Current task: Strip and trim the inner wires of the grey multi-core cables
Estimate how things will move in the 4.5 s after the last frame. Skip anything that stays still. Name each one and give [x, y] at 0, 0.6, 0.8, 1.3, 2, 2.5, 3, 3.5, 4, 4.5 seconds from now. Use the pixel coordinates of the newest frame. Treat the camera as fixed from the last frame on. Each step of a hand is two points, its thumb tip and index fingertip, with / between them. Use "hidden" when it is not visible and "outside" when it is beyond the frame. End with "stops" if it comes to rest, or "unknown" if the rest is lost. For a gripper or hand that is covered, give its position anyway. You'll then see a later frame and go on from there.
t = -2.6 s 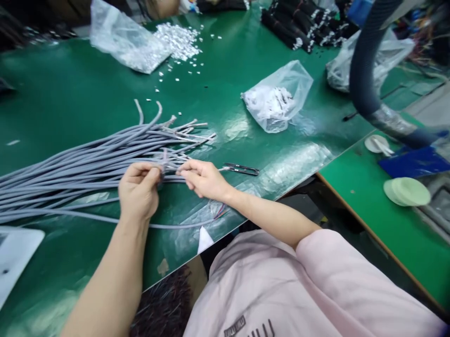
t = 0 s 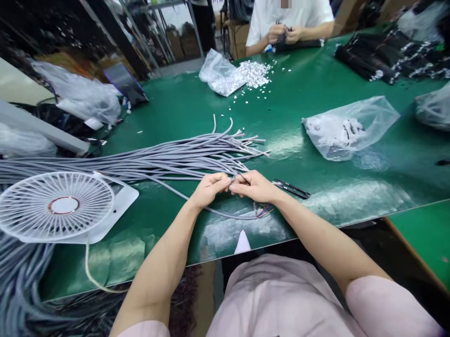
thin black pick tool: [243, 179] [254, 175] [251, 168] [250, 167] [265, 158] hidden hidden hidden hidden hidden
left hand: [231, 180]/[223, 191] [207, 171]/[210, 190] [203, 169]/[210, 194] [227, 181]/[225, 179] [230, 184]/[230, 187] [230, 188]/[231, 179] [230, 187]/[230, 178] [229, 187]/[227, 176] [231, 184]/[234, 183] [238, 184]/[238, 183]
right hand: [229, 189]/[236, 195] [238, 169]/[242, 176] [234, 176]/[234, 172] [231, 178]/[230, 176] [256, 159]/[252, 162] [257, 189]/[244, 186] [252, 187]/[240, 186] [243, 185]/[233, 184] [244, 180]/[233, 175] [243, 175]/[234, 174]

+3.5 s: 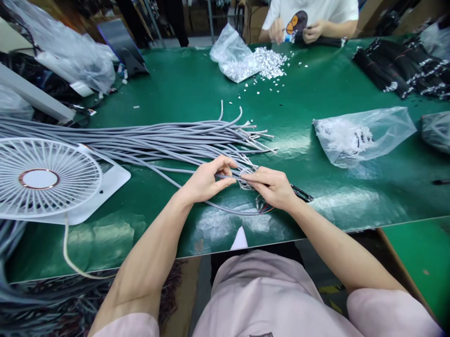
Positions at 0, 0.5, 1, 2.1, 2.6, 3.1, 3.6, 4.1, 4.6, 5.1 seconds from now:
grey multi-core cable: [236, 175] [241, 172] [246, 172] [229, 166] [229, 166] [233, 169] [233, 170] [232, 169] [233, 171] [237, 173]
left hand: [235, 180]/[234, 169] [237, 178]/[241, 178] [244, 178]/[244, 178] [227, 163]/[222, 157] [232, 166]/[230, 168] [233, 171]/[233, 173] [232, 173]/[233, 175] [232, 171]/[233, 175] [233, 173]/[234, 177] [237, 176]/[239, 177]
right hand: [250, 181]/[239, 179] [252, 175]/[241, 168] [252, 171]/[242, 168] [235, 160]/[238, 162] [266, 160]/[252, 152] [259, 169]/[243, 168] [255, 171]/[238, 171] [249, 172]/[236, 171] [247, 175]/[237, 175] [247, 180]/[239, 180]

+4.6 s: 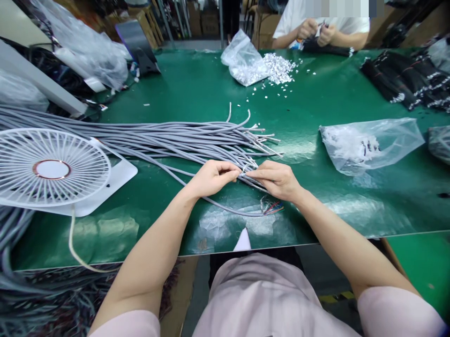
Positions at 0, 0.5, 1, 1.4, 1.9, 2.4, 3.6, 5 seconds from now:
grey multi-core cable: [241, 172] [245, 175] [237, 162] [235, 163] [232, 160] [234, 162] [246, 172] [247, 173]
black thread snips: [301, 195] [301, 195] [301, 195] [301, 195] [301, 195] [301, 195] [301, 195] [330, 188]
thin black pick tool: hidden hidden hidden hidden [258, 170] [261, 175] [314, 157] [294, 172]
left hand: [241, 174]/[241, 178] [244, 178]/[246, 178] [238, 159]/[236, 173] [239, 160]/[237, 158] [228, 156]/[224, 159] [232, 164]/[229, 163] [245, 176]/[244, 170] [249, 178]/[247, 174]
right hand: [255, 176]/[245, 176] [255, 182]/[247, 182] [253, 182]/[254, 180] [233, 172]/[236, 173] [244, 155]/[249, 158] [239, 161]/[242, 164] [284, 148]/[287, 152] [328, 192]/[321, 186]

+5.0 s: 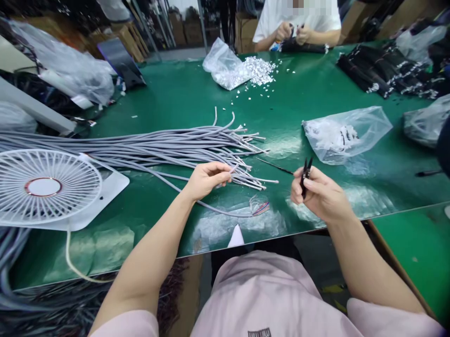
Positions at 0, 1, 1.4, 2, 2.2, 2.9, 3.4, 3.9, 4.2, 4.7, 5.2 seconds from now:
grey multi-core cable: [231, 171] [232, 177] [232, 176] [238, 181] [238, 177] [238, 183] [236, 180] [232, 177] [229, 175] [228, 182] [222, 190]
black thread snips: [306, 177] [258, 183] [260, 178] [252, 177] [252, 170] [249, 166] [250, 163] [248, 171] [243, 148] [235, 202] [236, 188]
left hand: [233, 176]/[233, 173] [235, 173]/[234, 183] [235, 172]/[233, 182] [240, 182]/[237, 189] [239, 177]/[237, 182] [241, 190]/[242, 186] [239, 187]/[240, 182] [236, 180]/[230, 178] [234, 176]/[226, 180] [234, 177]/[225, 181] [229, 182]/[222, 187]
right hand: [303, 180]/[298, 176] [248, 177]/[248, 184] [247, 182]/[248, 183] [250, 178]/[247, 183] [238, 183]/[247, 185] [240, 175]/[243, 180] [242, 168]/[243, 174] [239, 169]/[244, 177] [233, 150]/[238, 155] [237, 199]/[241, 204] [236, 188]/[233, 194]

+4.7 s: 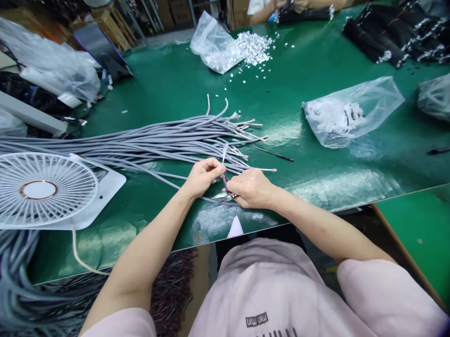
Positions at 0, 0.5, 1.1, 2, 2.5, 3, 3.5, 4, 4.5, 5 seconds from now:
grey multi-core cable: [223, 174] [218, 183] [219, 186] [223, 193] [219, 208] [220, 204] [224, 153] [218, 152] [218, 152] [214, 157]
black thread snips: [231, 194] [232, 180] [224, 185] [352, 113] [426, 87] [372, 130] [278, 134] [241, 139] stops
left hand: [228, 168]/[219, 174] [223, 174]/[217, 180] [223, 175]/[217, 182] [227, 193]/[224, 191] [229, 210]/[227, 205] [225, 210]/[226, 208] [226, 158]/[223, 159] [225, 156]/[219, 156] [222, 152]/[217, 154] [217, 151]/[213, 153]
right hand: [233, 191]/[237, 196] [231, 180]/[229, 186] [223, 186]/[229, 193] [329, 117]/[332, 123] [410, 90]/[393, 91] [346, 129]/[338, 126] [255, 144]/[254, 139] [220, 148]/[223, 150] [220, 147]/[224, 152] [220, 146]/[222, 154]

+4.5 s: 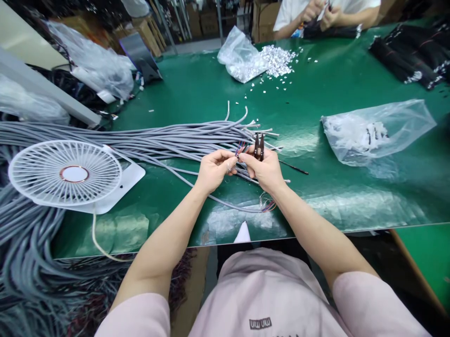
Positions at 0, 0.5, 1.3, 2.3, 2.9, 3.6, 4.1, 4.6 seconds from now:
grey multi-core cable: [236, 157] [231, 161] [232, 171] [228, 168] [226, 177] [229, 170] [228, 202] [229, 185]
black thread snips: [259, 147] [258, 147] [255, 150] [239, 171] [236, 177] [243, 175] [306, 168] [439, 125]
left hand: [240, 158]/[234, 159] [236, 157]/[230, 157] [236, 176]/[238, 157] [231, 176]/[233, 164] [229, 172]/[233, 165] [224, 159]/[224, 158] [229, 185]/[236, 176] [230, 188]/[230, 187]
right hand: [239, 153]/[242, 158] [240, 152]/[240, 160] [238, 156]/[241, 161] [234, 173]/[233, 168] [228, 180]/[230, 173] [236, 177]/[238, 176] [284, 163]/[288, 173] [390, 124]/[360, 130]

